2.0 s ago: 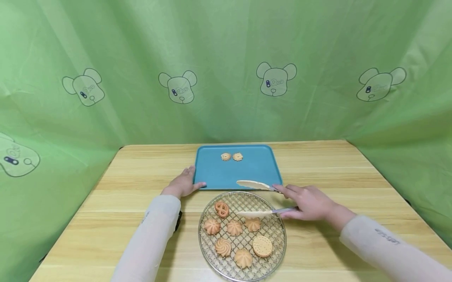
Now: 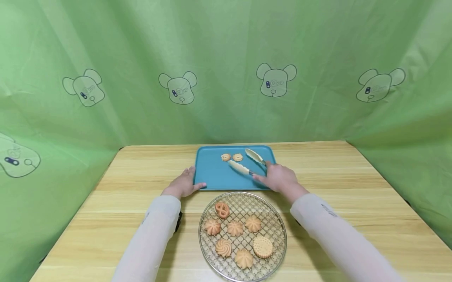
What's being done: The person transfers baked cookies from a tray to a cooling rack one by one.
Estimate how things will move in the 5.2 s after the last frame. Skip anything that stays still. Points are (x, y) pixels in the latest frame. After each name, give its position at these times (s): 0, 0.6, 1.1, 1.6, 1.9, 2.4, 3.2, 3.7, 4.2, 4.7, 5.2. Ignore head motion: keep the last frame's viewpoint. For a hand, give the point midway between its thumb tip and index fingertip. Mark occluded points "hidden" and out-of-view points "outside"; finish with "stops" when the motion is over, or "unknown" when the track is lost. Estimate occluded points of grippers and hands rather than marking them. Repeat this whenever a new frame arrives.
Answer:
metal tongs with cream tips: (250, 172) (250, 170) (249, 170) (250, 169) (252, 170) (261, 168) (275, 180) (283, 192) (292, 204) (295, 211) (296, 213)
small round swirl cookie with a center hole: (237, 157) (237, 157) (237, 157) (238, 157) (239, 157) (245, 154) (251, 163) (253, 178) (257, 192) (258, 203) (260, 207)
right hand: (270, 167) (269, 166) (267, 166) (267, 167) (268, 166) (278, 166) (293, 177) (301, 190) (308, 199) (311, 205) (311, 207)

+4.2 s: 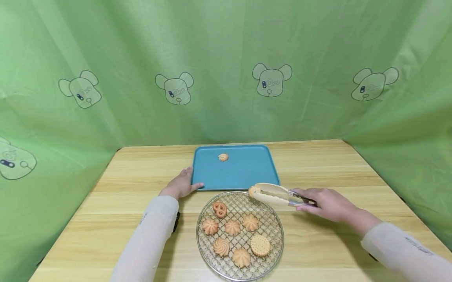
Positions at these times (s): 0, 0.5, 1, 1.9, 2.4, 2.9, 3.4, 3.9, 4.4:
metal tongs with cream tips: (289, 203) (292, 210) (292, 211) (287, 207) (275, 201) (265, 192) (252, 180) (246, 174) (241, 170)
small round swirl cookie with a center hole: (254, 191) (256, 202) (257, 206) stops
right hand: (305, 198) (307, 204) (307, 205) (303, 200) (292, 193) (283, 183) (272, 172) (267, 167) (261, 164)

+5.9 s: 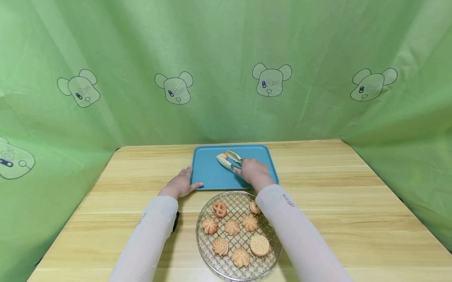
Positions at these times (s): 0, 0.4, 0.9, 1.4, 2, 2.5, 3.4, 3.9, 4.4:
metal tongs with cream tips: (232, 167) (233, 167) (237, 164) (244, 164) (254, 176) (264, 185) (267, 199) (267, 201) (268, 203)
small round swirl cookie with a center hole: (222, 157) (222, 157) (223, 152) (227, 151) (230, 163) (234, 174) (234, 197) (236, 202) (236, 204)
right hand: (250, 167) (250, 169) (253, 161) (261, 162) (272, 172) (280, 179) (281, 191) stops

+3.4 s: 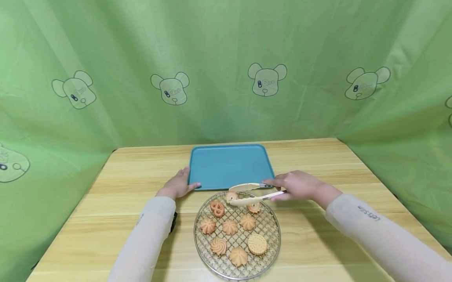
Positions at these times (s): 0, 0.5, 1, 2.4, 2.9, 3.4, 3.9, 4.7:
metal tongs with cream tips: (263, 197) (264, 200) (265, 202) (252, 199) (246, 191) (248, 182) (255, 171) (270, 161)
right hand: (278, 190) (278, 192) (278, 192) (269, 185) (266, 179) (271, 172) (280, 167) (296, 161)

